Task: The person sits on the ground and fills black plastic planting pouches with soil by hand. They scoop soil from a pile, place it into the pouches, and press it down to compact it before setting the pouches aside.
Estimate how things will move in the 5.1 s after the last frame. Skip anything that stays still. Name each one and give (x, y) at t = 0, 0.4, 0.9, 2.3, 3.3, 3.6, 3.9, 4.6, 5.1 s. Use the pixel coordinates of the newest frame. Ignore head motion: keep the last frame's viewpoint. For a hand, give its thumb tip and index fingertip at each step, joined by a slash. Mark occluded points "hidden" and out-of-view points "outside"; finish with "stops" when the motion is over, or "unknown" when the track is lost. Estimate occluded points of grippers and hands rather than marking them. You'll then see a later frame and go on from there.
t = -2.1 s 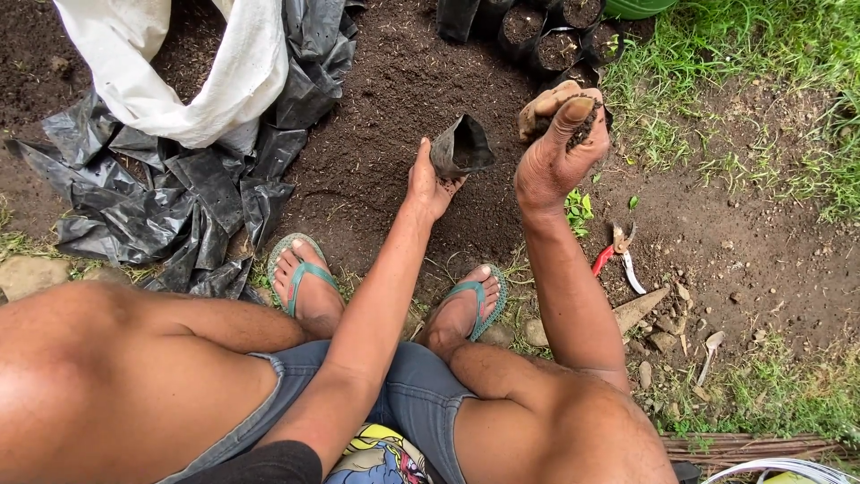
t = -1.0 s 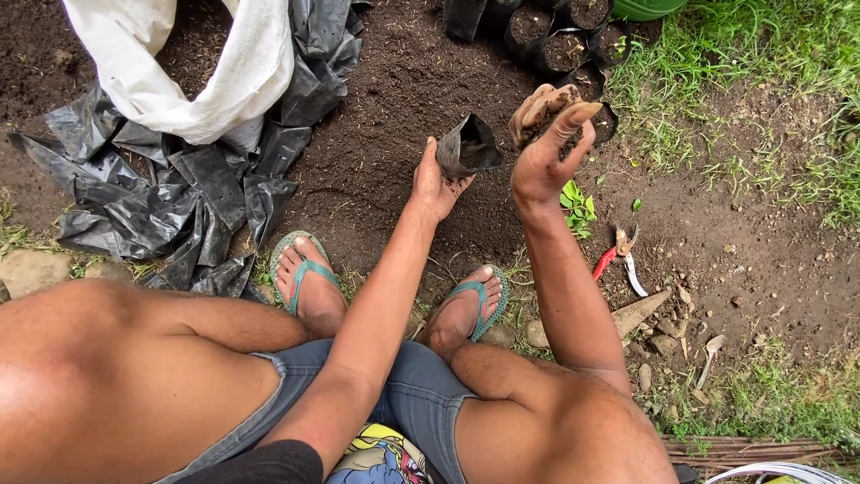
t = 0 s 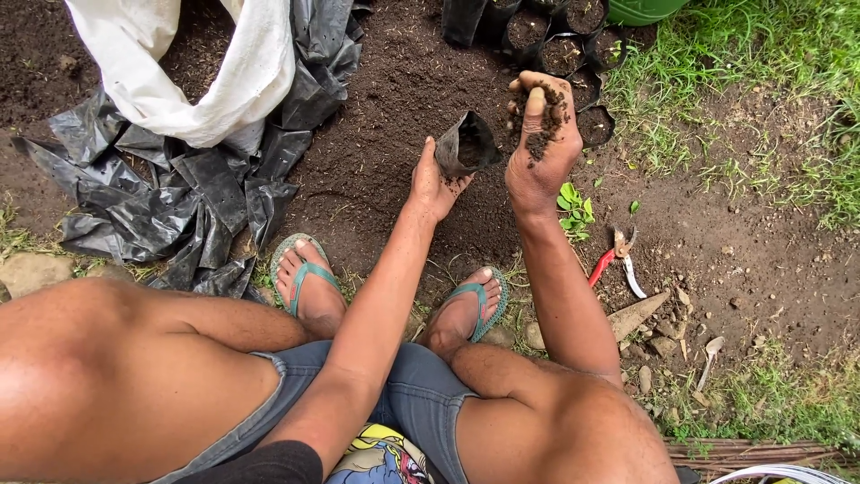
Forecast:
black plastic planting pouch: (465, 147) (466, 145) (464, 148) (459, 149) (451, 157) (448, 160) (445, 168) (455, 168) (466, 163)
left hand: (429, 140)/(458, 142) (428, 139)/(459, 142) (430, 135)/(454, 145) (429, 135)/(454, 143) (417, 138)/(442, 140) (417, 140)/(438, 144) (418, 141)/(435, 146) (334, 155)/(322, 138) (422, 142)/(439, 122)
right hand: (532, 91)/(520, 78) (526, 107)/(529, 93) (509, 110)/(498, 124) (497, 113)/(490, 116) (460, 144)/(466, 117) (471, 160)/(471, 146) (479, 160)/(473, 156) (477, 165)/(470, 157) (492, 162)/(484, 152)

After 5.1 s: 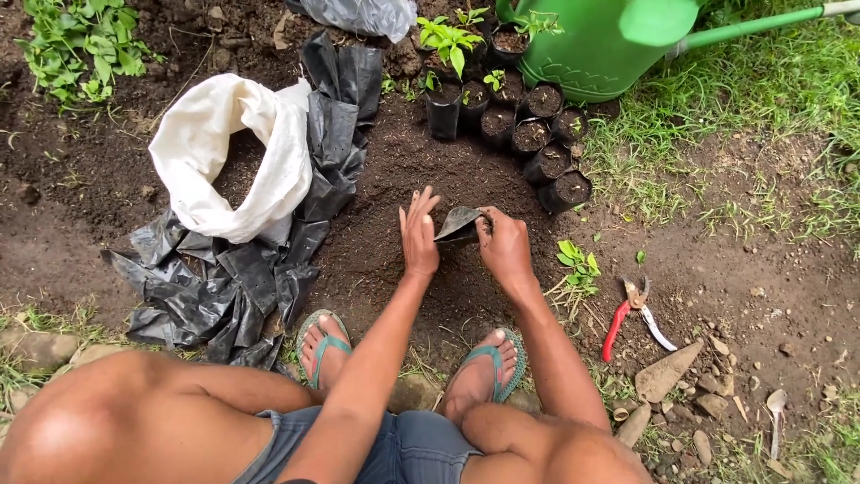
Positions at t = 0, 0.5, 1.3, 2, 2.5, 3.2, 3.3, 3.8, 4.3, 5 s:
black plastic planting pouch: (460, 226) (454, 230) (405, 214) (404, 212) (404, 213) (403, 214) (408, 220) (409, 219) (422, 217) (458, 207)
left hand: (426, 214)/(440, 195) (427, 195)/(460, 209) (374, 190)/(402, 200) (377, 196)/(400, 204) (379, 197)/(401, 206) (383, 201)/(403, 210) (388, 201)/(407, 212) (394, 205)/(410, 215) (396, 204)/(419, 213) (430, 198)/(453, 203)
right hand: (481, 222)/(475, 215) (472, 224)/(463, 184) (418, 234)/(420, 212) (457, 205)/(462, 204) (460, 210)/(463, 208) (466, 205)/(468, 199) (458, 195)/(458, 194) (436, 195)/(443, 185) (443, 234)/(448, 222) (495, 155)/(488, 178)

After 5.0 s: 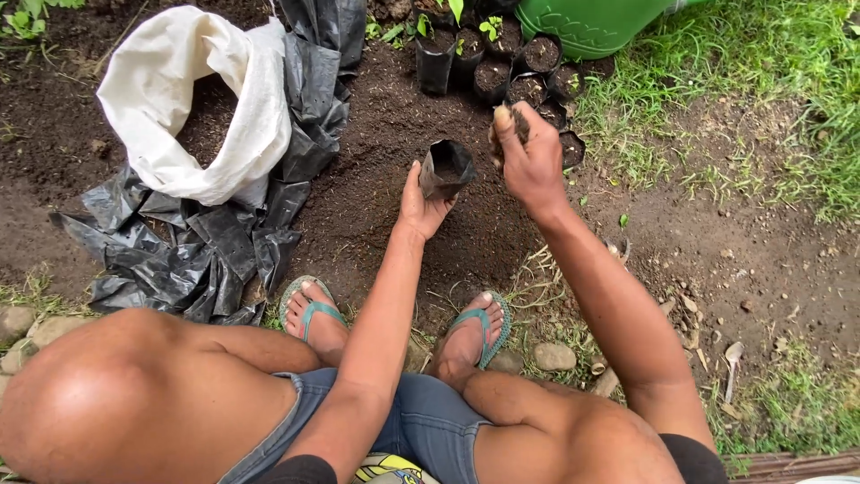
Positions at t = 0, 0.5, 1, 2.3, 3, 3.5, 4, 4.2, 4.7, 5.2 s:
left hand: (417, 159)/(440, 165) (425, 162)/(455, 161) (424, 157)/(448, 170) (426, 157)/(454, 166) (424, 147)/(452, 164) (424, 151)/(452, 165) (423, 152)/(452, 168) (425, 154)/(454, 168) (425, 151)/(450, 165) (416, 141)/(435, 154)
right hand: (500, 110)/(489, 136) (494, 107)/(497, 117) (496, 101)/(481, 123) (494, 106)/(495, 93) (500, 114)/(489, 83) (502, 127)/(469, 98) (478, 133)/(463, 96) (464, 138)/(464, 98) (478, 161)/(475, 147) (501, 158)/(489, 162)

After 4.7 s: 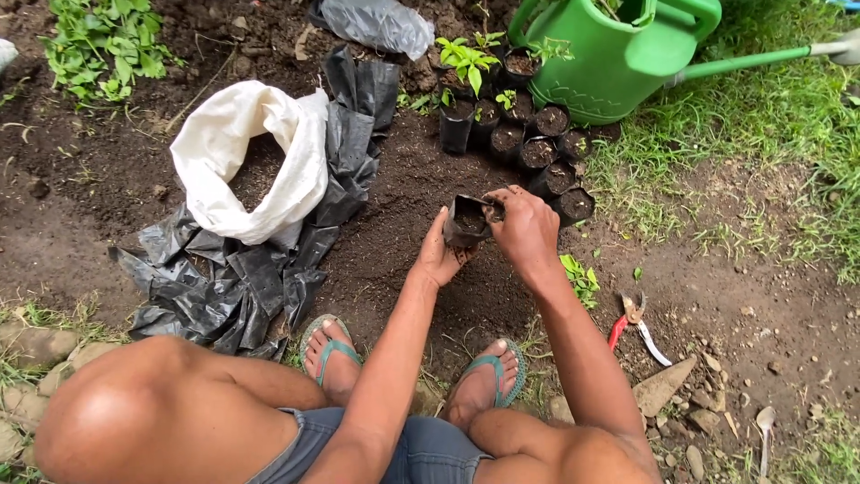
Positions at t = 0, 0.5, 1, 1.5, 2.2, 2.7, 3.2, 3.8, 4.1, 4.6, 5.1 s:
black plastic planting pouch: (468, 221) (453, 216) (440, 219) (463, 221) (472, 220) (472, 222) (472, 221) (468, 216) (463, 219) (478, 229) (472, 227)
left hand: (443, 201)/(466, 215) (435, 193)/(452, 204) (425, 202)/(442, 212) (441, 200)/(454, 216) (445, 209)/(459, 220) (445, 210)/(463, 219) (448, 214)/(468, 210) (440, 214)/(458, 225) (426, 197)/(464, 205) (440, 201)/(479, 209) (444, 209)/(475, 215)
right hand: (491, 212)/(489, 199) (513, 210)/(502, 213) (458, 243)/(461, 247) (536, 157)/(514, 167) (529, 154)/(508, 154) (524, 154)/(503, 146) (497, 185)/(520, 142) (486, 202)/(486, 201) (483, 205)/(489, 205) (496, 212)/(496, 210) (492, 214)/(487, 199)

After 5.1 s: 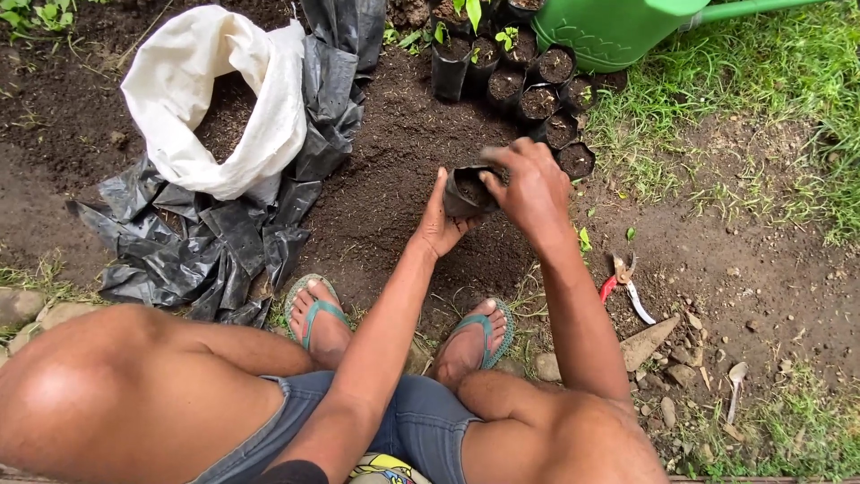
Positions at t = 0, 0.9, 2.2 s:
left hand: (440, 169)/(472, 177) (437, 164)/(460, 183) (421, 169)/(468, 181)
right hand: (493, 177)/(488, 160) (462, 205)/(477, 208) (483, 175)/(489, 167)

